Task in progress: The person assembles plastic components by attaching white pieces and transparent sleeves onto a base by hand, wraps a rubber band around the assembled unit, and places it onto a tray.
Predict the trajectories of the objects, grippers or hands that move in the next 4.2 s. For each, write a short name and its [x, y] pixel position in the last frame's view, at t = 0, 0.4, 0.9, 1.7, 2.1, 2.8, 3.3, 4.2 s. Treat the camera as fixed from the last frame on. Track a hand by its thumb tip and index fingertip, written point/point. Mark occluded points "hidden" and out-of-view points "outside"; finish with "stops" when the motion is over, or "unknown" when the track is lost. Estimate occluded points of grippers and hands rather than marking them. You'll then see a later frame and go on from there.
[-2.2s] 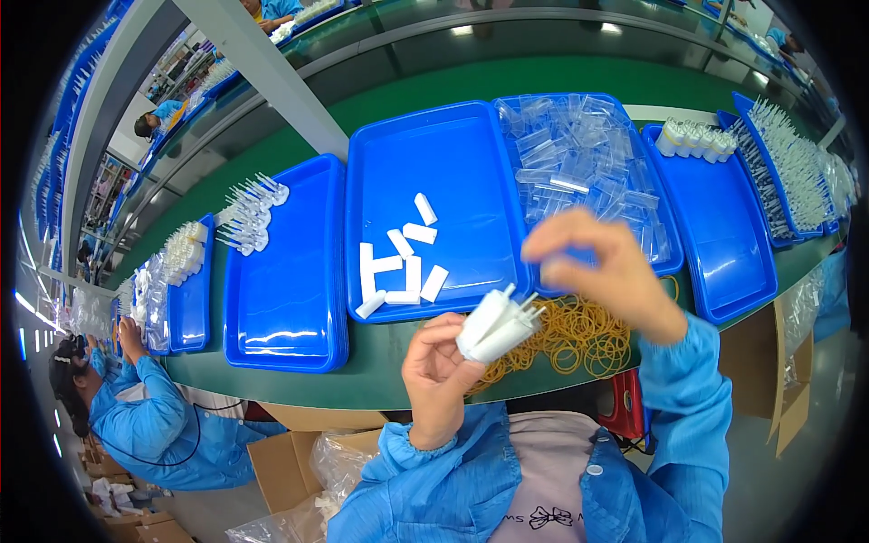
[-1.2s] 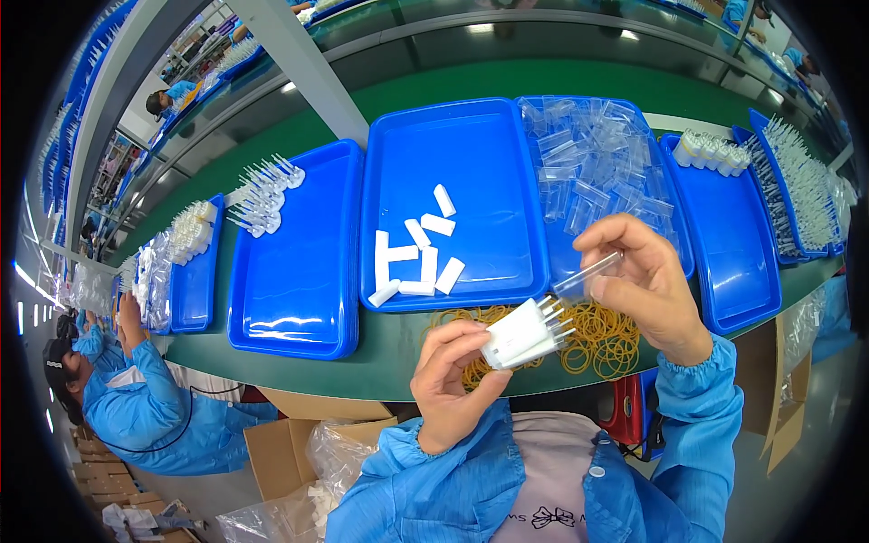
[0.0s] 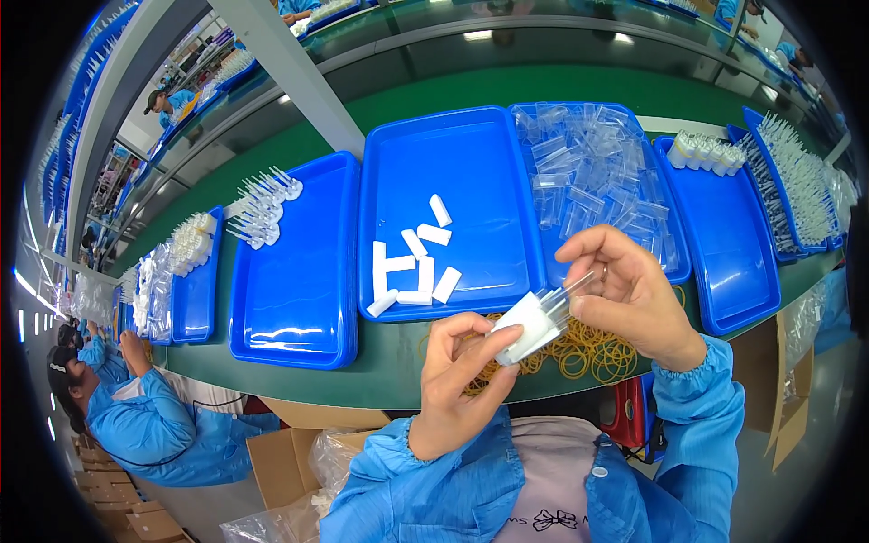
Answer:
white cylindrical pronged assembly: [527, 327] [519, 323] [520, 327] [532, 349] [536, 342] [494, 321] [508, 327] [511, 341]
clear plastic sleeve: [573, 289] [559, 292] [573, 307] [552, 334] [549, 330] hidden hidden hidden
clear plastic sleeve: hidden hidden hidden hidden hidden hidden [582, 244] [559, 313]
left hand: [509, 366]/[517, 328] [507, 362]/[506, 325] [499, 360]/[480, 315] [514, 387]/[495, 337] [521, 382]/[501, 332] [466, 354]/[460, 301] [489, 363]/[468, 316] [500, 376]/[481, 342]
right hand: [575, 309]/[560, 257] [573, 307]/[554, 273] [586, 309]/[587, 289] [570, 364]/[574, 344] [565, 359]/[567, 337] [575, 232]/[566, 227] [600, 231]/[598, 209] [589, 293]/[583, 278]

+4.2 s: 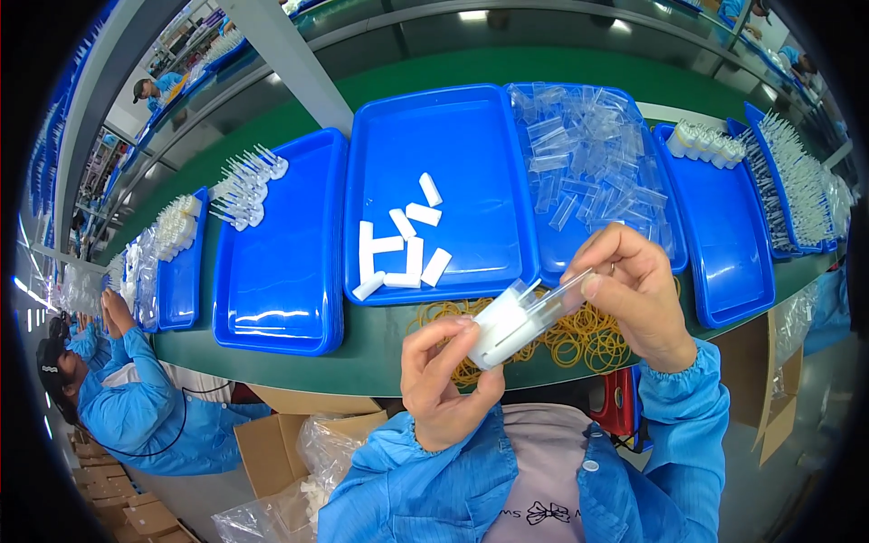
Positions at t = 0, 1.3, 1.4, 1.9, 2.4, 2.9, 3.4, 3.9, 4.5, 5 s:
white cylindrical pronged assembly: [505, 327] [525, 329] [530, 326] [534, 336] [528, 352] [499, 365] [531, 352] [552, 368] [464, 405] [525, 412]
clear plastic sleeve: [557, 300] [555, 308] [555, 300] [538, 307] [531, 348] hidden hidden hidden hidden hidden
yellow rubber band: hidden hidden hidden hidden hidden hidden hidden [536, 381] [539, 414] [541, 389]
left hand: [492, 363]/[474, 328] [507, 366]/[512, 329] [516, 368]/[499, 306] [521, 338]/[544, 298] [496, 343]/[544, 317] [486, 359]/[539, 316] [569, 375]/[556, 301] [572, 386]/[570, 353] [412, 416]/[463, 378] [537, 412]/[522, 310]
right hand: [589, 280]/[583, 264] [574, 307]/[570, 287] [582, 293]/[575, 281] [565, 367]/[560, 270] [539, 382]/[529, 310] [566, 358]/[551, 288] [586, 287]/[596, 282] [552, 445]/[538, 441] [624, 445]/[597, 433] [511, 422]/[503, 391]

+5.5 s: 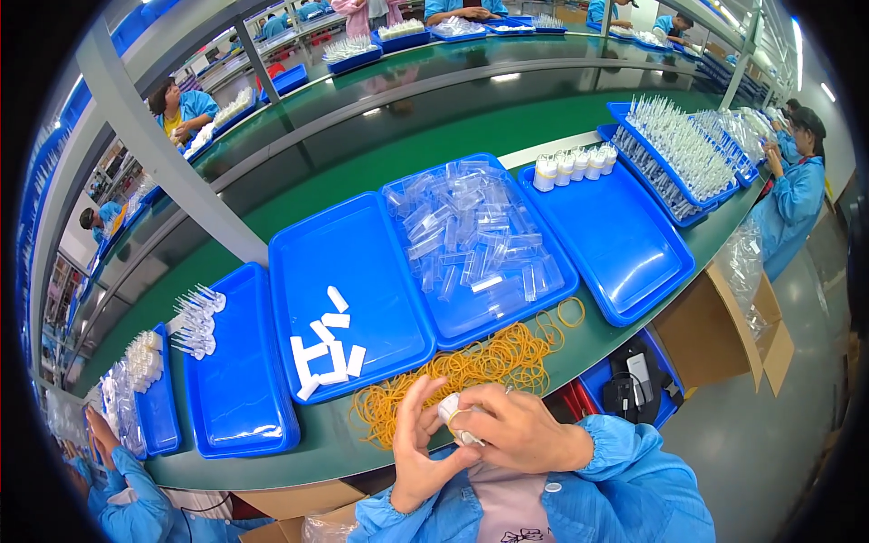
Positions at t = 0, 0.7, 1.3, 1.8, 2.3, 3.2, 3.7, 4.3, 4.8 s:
white cylindrical pronged assembly: [460, 419] [455, 424] [466, 421] [466, 421] [468, 420] [458, 435] [465, 433] [462, 446] [461, 452]
yellow rubber band: [456, 418] [453, 423] [469, 426] [467, 422] [469, 421] [459, 439] [466, 436] [469, 453] [465, 455]
left hand: [483, 451]/[425, 378] [467, 456]/[416, 381] [474, 456]/[440, 376] [467, 453]/[431, 380] [465, 454]/[426, 383] [459, 476]/[413, 395] [461, 471]/[412, 389] [463, 454]/[441, 387] [445, 460]/[448, 389]
right hand: [469, 442]/[458, 425] [484, 449]/[463, 389] [490, 460]/[473, 383] [486, 460]/[469, 383] [486, 451]/[472, 387] [479, 468]/[462, 389] [486, 466]/[458, 397] [474, 475]/[450, 419] [479, 482]/[456, 420]

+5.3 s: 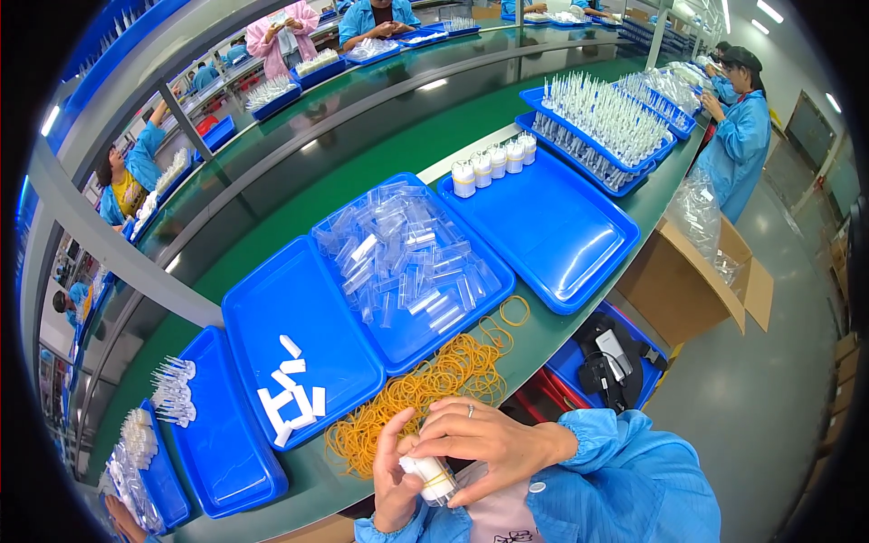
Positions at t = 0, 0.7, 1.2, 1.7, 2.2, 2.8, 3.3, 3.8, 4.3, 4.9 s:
white cylindrical pronged assembly: [429, 475] [436, 458] [488, 201] [473, 189] [540, 179] [542, 157] [536, 162] [532, 162] stops
yellow rubber band: [434, 481] [444, 460] [482, 209] [465, 195] [532, 185] hidden hidden hidden [527, 166] [527, 166]
white pronged base: hidden hidden hidden hidden [183, 414] [184, 436] [219, 449] [228, 457] [265, 473] [279, 479]
white plastic piece: [289, 346] [289, 346] [289, 346] [289, 346] [289, 346] [289, 346] [289, 346] [289, 346] [289, 344] [311, 354]
white plastic piece: [284, 380] [284, 380] [284, 380] [284, 380] [284, 380] [284, 380] [284, 380] [284, 380] [290, 374] [297, 367]
white plastic piece: [300, 421] [300, 421] [300, 421] [300, 421] [300, 421] [300, 421] [300, 421] [300, 421] [303, 409] [307, 395]
left hand: [417, 477]/[407, 413] [419, 477]/[402, 413] [245, 445]/[217, 419] [202, 415]/[193, 402] [186, 417]/[175, 410] [182, 448]/[177, 439] [215, 462]/[210, 453] [229, 472]/[218, 464] [267, 490]/[250, 476] [280, 495]/[263, 480]
right hand: [453, 502]/[412, 451] [449, 483]/[421, 446] [485, 214]/[482, 182] [475, 191]/[477, 168] [536, 181]/[540, 159] [539, 156]/[546, 139] [523, 173]/[517, 164] [485, 165]/[478, 157] [292, 413]/[266, 393] [336, 408]/[325, 401]

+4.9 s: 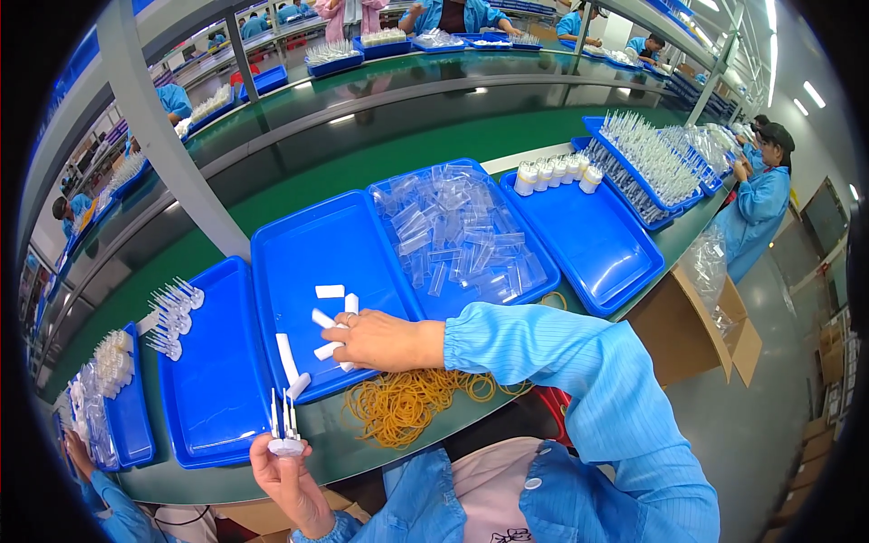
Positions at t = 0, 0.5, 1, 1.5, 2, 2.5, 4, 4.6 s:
white pronged base: [285, 434] [304, 436] [343, 442] [366, 439] [408, 444] [421, 443] [414, 432] [396, 435]
white plastic piece: hidden hidden [401, 382] [465, 347] [455, 367] [465, 375] [416, 416] [395, 417]
left hand: [285, 453]/[265, 433] [298, 451]/[286, 439] [343, 455]/[325, 451] [366, 451]/[345, 448] [404, 453]/[393, 451] [415, 456]/[408, 452] [413, 448]/[398, 437] [393, 452]/[377, 439]
right hand: [357, 369]/[346, 360] [355, 355]/[348, 350] [413, 398]/[394, 375] [460, 360]/[439, 344] [463, 363]/[443, 366] [467, 366]/[455, 371] [396, 292]/[387, 278] [331, 291]/[320, 278]

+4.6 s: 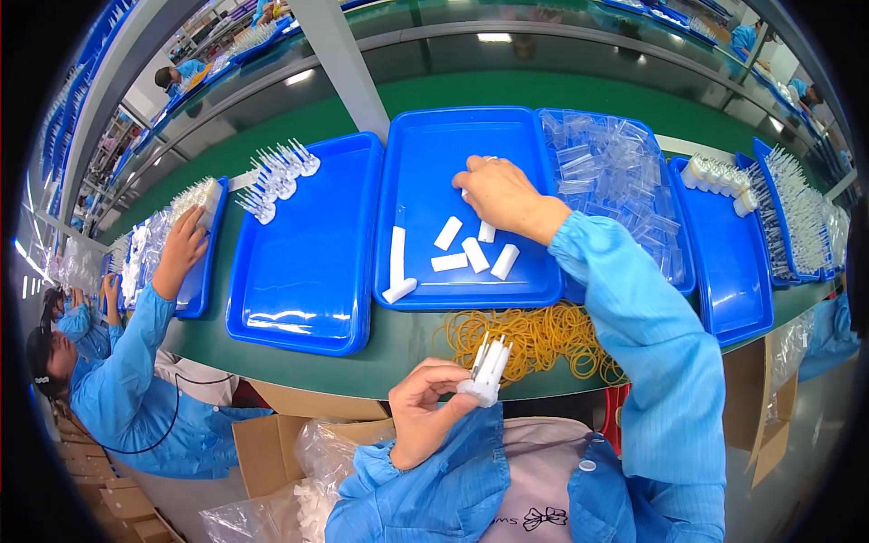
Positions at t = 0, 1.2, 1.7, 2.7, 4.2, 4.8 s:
white pronged base: [482, 380] [487, 367] [483, 368] [487, 359] [489, 357] [486, 351]
white plastic piece: [494, 362] [501, 354] [501, 363] [502, 344] [506, 354] [502, 339]
white plastic piece: [470, 194] [508, 291] [485, 355] [494, 340] hidden hidden
white plastic piece: [505, 261] [505, 261] [505, 261] [497, 271] [495, 346] [494, 339]
left hand: [471, 397]/[461, 377] [477, 383]/[479, 370] [484, 373]/[469, 356] [480, 371]/[483, 356] [479, 369]/[457, 337] [474, 365]/[472, 350]
right hand: [463, 202]/[456, 185] [507, 267]/[504, 275] [483, 344]/[488, 346] [495, 267]/[489, 263] [498, 328]/[502, 327] [492, 236]/[490, 231]

